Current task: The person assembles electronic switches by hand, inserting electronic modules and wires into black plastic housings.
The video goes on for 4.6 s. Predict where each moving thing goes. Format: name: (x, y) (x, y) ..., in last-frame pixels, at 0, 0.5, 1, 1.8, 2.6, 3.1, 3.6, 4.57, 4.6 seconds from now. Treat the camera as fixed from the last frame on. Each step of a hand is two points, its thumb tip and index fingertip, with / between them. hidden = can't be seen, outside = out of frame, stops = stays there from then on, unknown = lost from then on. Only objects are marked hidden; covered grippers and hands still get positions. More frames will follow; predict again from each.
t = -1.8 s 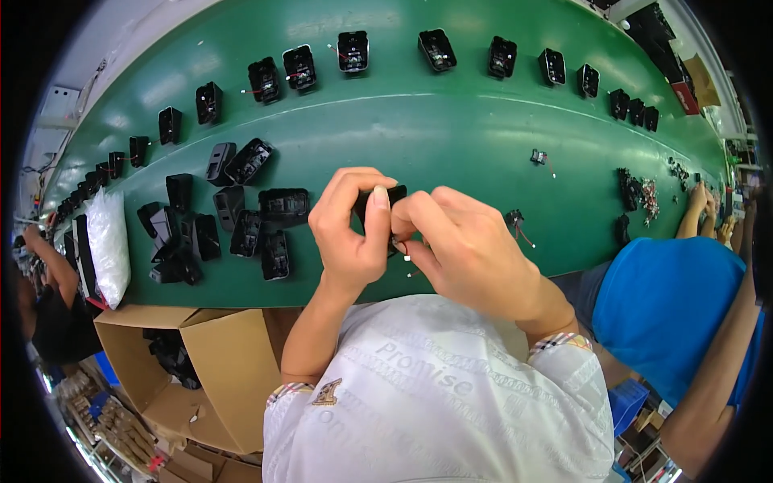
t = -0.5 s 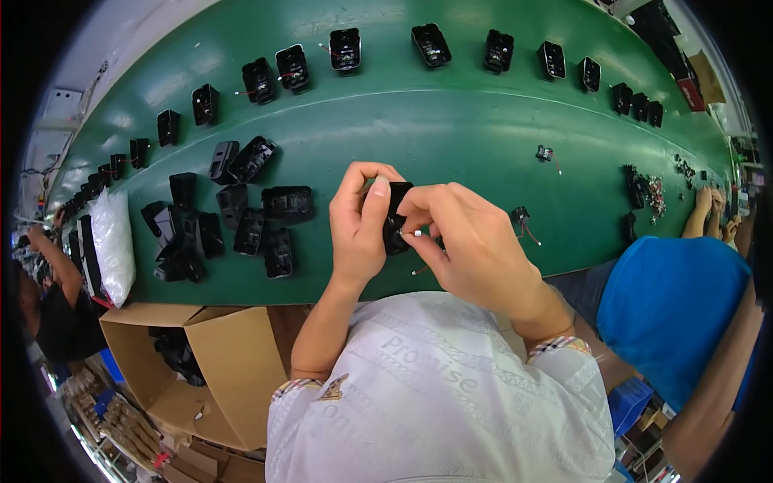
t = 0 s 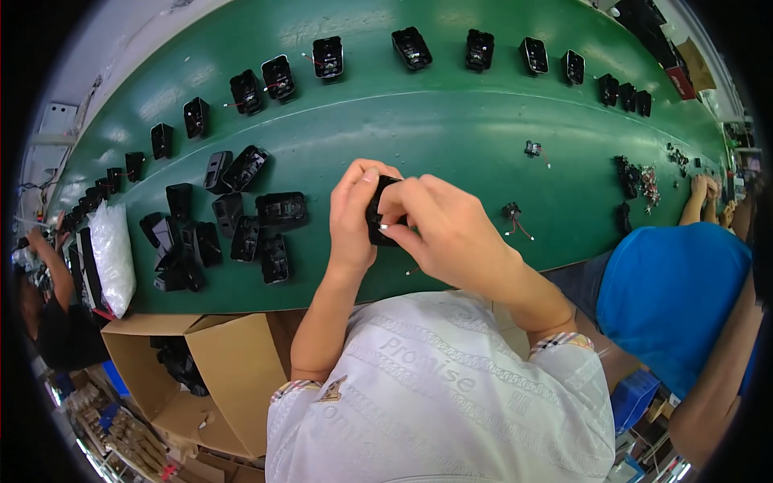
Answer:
black plastic housing: (383, 210) (383, 207) (399, 205) (432, 189) (649, 109) stops
small electronic module with wires: (388, 225) (382, 223) (404, 224) hidden hidden hidden hidden hidden hidden
black plastic housing: (281, 209) (281, 209) (281, 209) (281, 209) (281, 209) (281, 209) (281, 209) (372, 210) (373, 211)
small electronic module with wires: (533, 149) (533, 149) (533, 149) (533, 149) (533, 149) (533, 149) (533, 149) (518, 144) (518, 146)
left hand: (372, 173)/(393, 178) (352, 173)/(379, 175) (374, 163)/(387, 171) (426, 175)/(417, 143) (392, 163)/(390, 145) (404, 153)/(404, 142) (265, 236)/(247, 194) (377, 228)/(359, 167) (378, 229)/(359, 169)
right hand: (393, 229)/(392, 214) (392, 225)/(407, 220) (404, 248)/(399, 212) (460, 220)/(433, 190) (644, 123)/(653, 108) (654, 105)/(661, 98) (541, 159)/(542, 144) (519, 152)/(516, 131) (519, 152)/(515, 131)

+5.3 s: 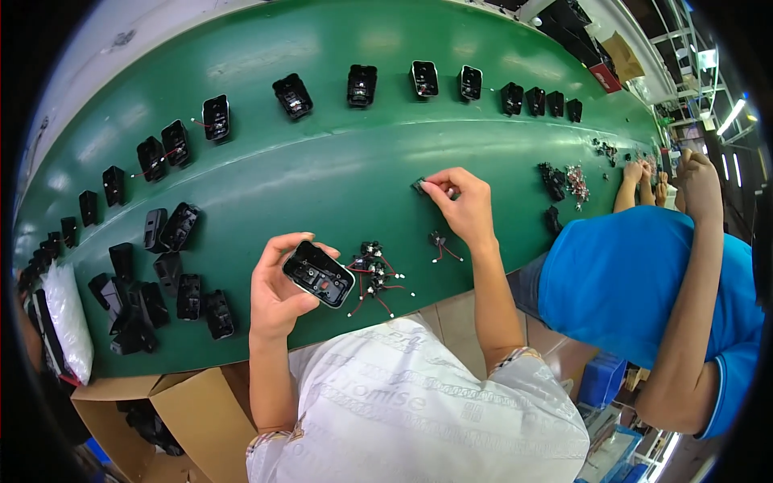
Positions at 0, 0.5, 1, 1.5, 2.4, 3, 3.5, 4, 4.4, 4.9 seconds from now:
black plastic housing: (319, 274) (337, 267) (343, 266) (364, 265) (400, 248) (391, 207) (566, 42) (577, 110) stops
small electronic module with wires: (422, 186) (356, 285) (343, 283) (374, 281) hidden hidden hidden hidden hidden hidden
left hand: (317, 303)/(307, 234) (316, 282)/(338, 216) (321, 276)/(346, 221) (350, 271)/(363, 213) (390, 222)/(402, 197) (347, 213)/(349, 188) (323, 213)/(326, 205) (310, 228)/(315, 222) (324, 218)/(323, 211) (341, 244)/(338, 233)
right hand: (427, 188)/(432, 177) (376, 282)/(374, 276) (360, 281)/(359, 280) (374, 296)/(364, 273) (425, 282)/(394, 247) (409, 246)/(395, 211) (552, 53)/(559, 48) (582, 124)/(583, 112) (584, 117)/(593, 107) (459, 49)/(456, 36)

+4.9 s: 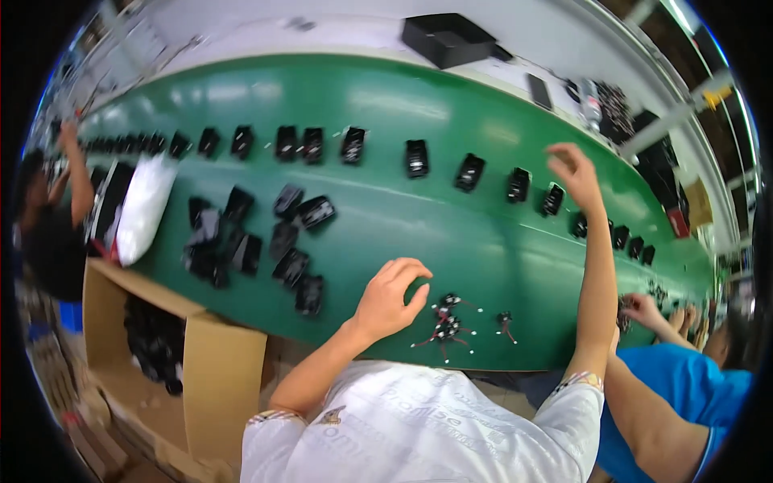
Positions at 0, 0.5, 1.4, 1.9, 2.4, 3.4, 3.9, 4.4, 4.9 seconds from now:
bunch of black plastic housings: hidden hidden hidden (196, 335) (191, 346) (119, 340) (179, 230) (169, 251) (169, 251)
large open cardboard box: (169, 356) (169, 356) (163, 379) (166, 346) stops
left hand: (420, 281)/(423, 272) (275, 304)/(278, 295) (180, 391)/(182, 396) (163, 341)/(159, 361) (165, 343)/(171, 359) (108, 350)/(118, 341) (166, 237)/(174, 241) (161, 286)/(148, 279) (192, 379)/(182, 377)
right hand: (561, 167)/(562, 155) (507, 291)/(500, 281) (207, 368)/(195, 364) (180, 304)/(206, 302) (165, 320)/(183, 321) (106, 345)/(103, 309) (161, 228)/(164, 205) (195, 274)/(179, 247) (190, 278)/(178, 276)

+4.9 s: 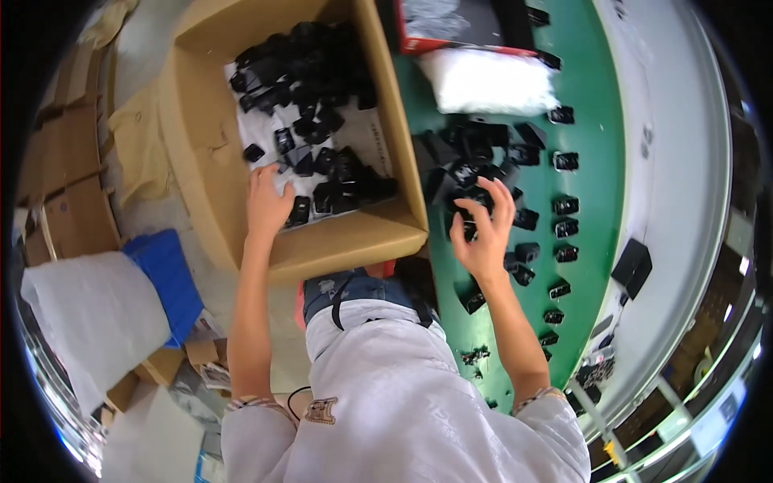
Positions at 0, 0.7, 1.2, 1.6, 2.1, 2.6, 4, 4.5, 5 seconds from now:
bunch of black plastic housings: (347, 181) (349, 189) (361, 201) (349, 160) (320, 155) (317, 162) (496, 299) stops
left hand: (288, 184)/(275, 166) (322, 188)/(314, 207) (343, 181)/(350, 189) (332, 160)/(345, 163) (278, 155)/(321, 161) (303, 144)/(330, 145) (513, 289)/(503, 287) (486, 283)/(494, 270) (397, 206)/(403, 192)
right hand: (457, 212)/(455, 200) (343, 168)/(363, 173) (354, 176)/(375, 177) (347, 140)/(381, 142) (329, 115)/(347, 122) (309, 137)/(325, 135) (514, 309)/(524, 306) (496, 319)/(512, 314) (535, 323)/(546, 314)

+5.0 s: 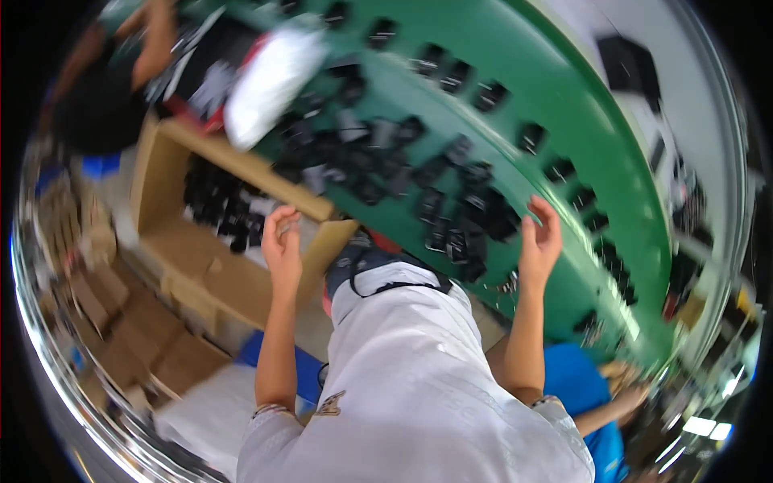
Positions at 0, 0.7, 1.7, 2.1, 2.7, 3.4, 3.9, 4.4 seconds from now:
bunch of black plastic housings: hidden (251, 190) (246, 201) (208, 206) (304, 130) (310, 123) (324, 125) (324, 125)
left hand: (296, 222)/(293, 209) (238, 219)/(242, 235) (236, 209)/(245, 203) (204, 218)/(207, 206) (282, 143)/(283, 129) (287, 147)/(266, 129) (288, 184)/(277, 163) (454, 250)/(465, 245)
right hand: (523, 217)/(531, 198) (235, 157)/(261, 129) (223, 204)/(225, 185) (194, 218)/(191, 188) (297, 137)/(308, 107) (331, 132)/(335, 112) (465, 239)/(471, 227) (515, 308)/(519, 306)

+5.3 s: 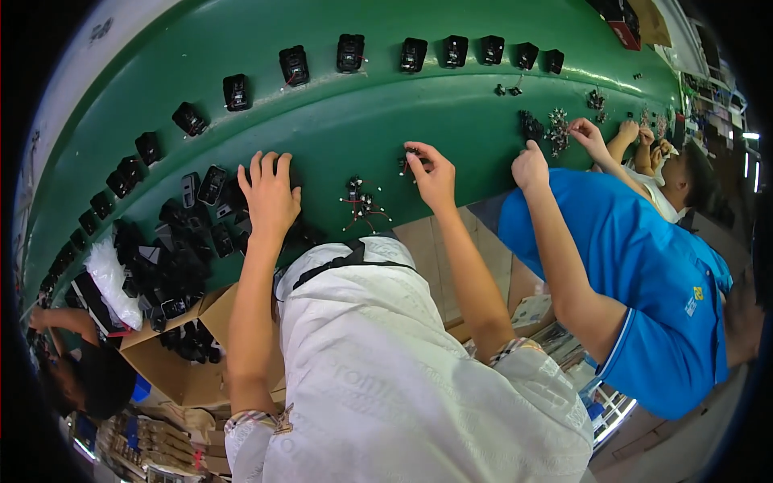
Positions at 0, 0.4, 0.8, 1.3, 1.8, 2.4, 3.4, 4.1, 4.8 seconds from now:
small electronic module with wires: (409, 158) (411, 149) (363, 164) (316, 210) (311, 213) (294, 246) hidden hidden hidden
black plastic housing: hidden (299, 164) (298, 194) (300, 202) (288, 212) (300, 225) (317, 188) (337, 177) (348, 135)
left hand: (293, 190)/(287, 156) (312, 187)/(309, 152) (283, 193)/(299, 164) (269, 181)/(314, 179) (278, 235)/(293, 170) (257, 170)/(301, 209) (284, 164)/(323, 168) (322, 169)/(324, 152) (288, 234)/(287, 224)
right hand: (409, 155)/(409, 147) (420, 146)/(415, 138) (368, 168)/(363, 154) (333, 209)/(334, 199) (327, 211)/(330, 204) (312, 246)/(311, 236) (328, 231)/(321, 202) (364, 190)/(340, 184) (355, 154)/(348, 138)

